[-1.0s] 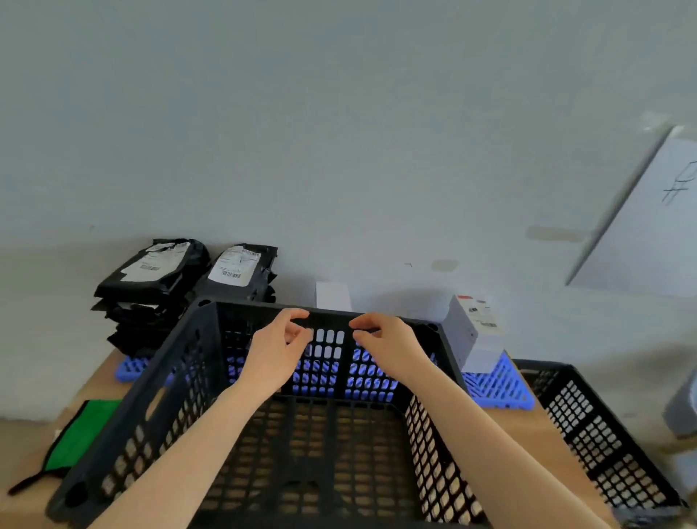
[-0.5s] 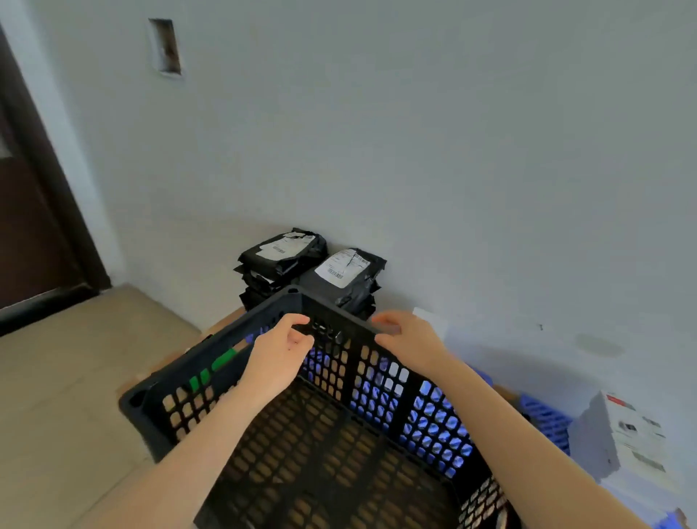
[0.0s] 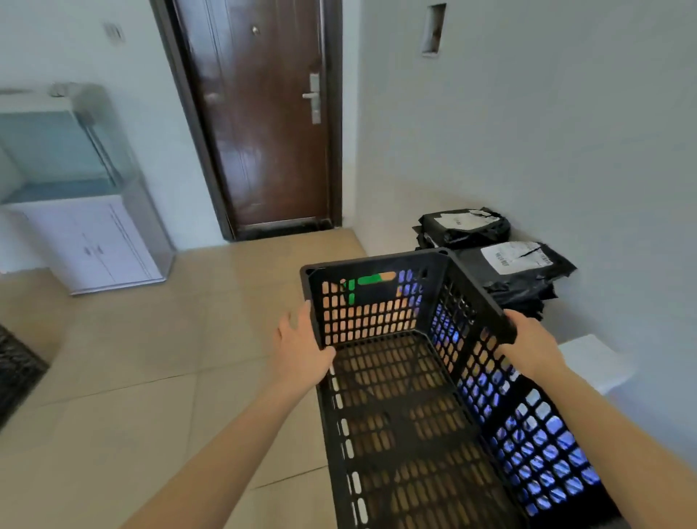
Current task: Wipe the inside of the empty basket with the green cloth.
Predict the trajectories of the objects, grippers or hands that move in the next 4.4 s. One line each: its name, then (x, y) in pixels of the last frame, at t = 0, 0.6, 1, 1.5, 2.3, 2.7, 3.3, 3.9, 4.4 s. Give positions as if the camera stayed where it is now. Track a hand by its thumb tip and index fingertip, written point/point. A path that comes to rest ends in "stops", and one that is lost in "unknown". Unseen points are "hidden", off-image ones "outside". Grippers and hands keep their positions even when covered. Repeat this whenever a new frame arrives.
black plastic basket: (430, 404) (409, 409) (382, 446) outside hidden hidden hidden hidden hidden
left hand: (334, 344)/(312, 301) (307, 366)/(299, 336) (273, 336)/(279, 300) outside unknown
right hand: (500, 348)/(504, 312) (502, 362)/(495, 329) (540, 430)/(553, 380) unknown

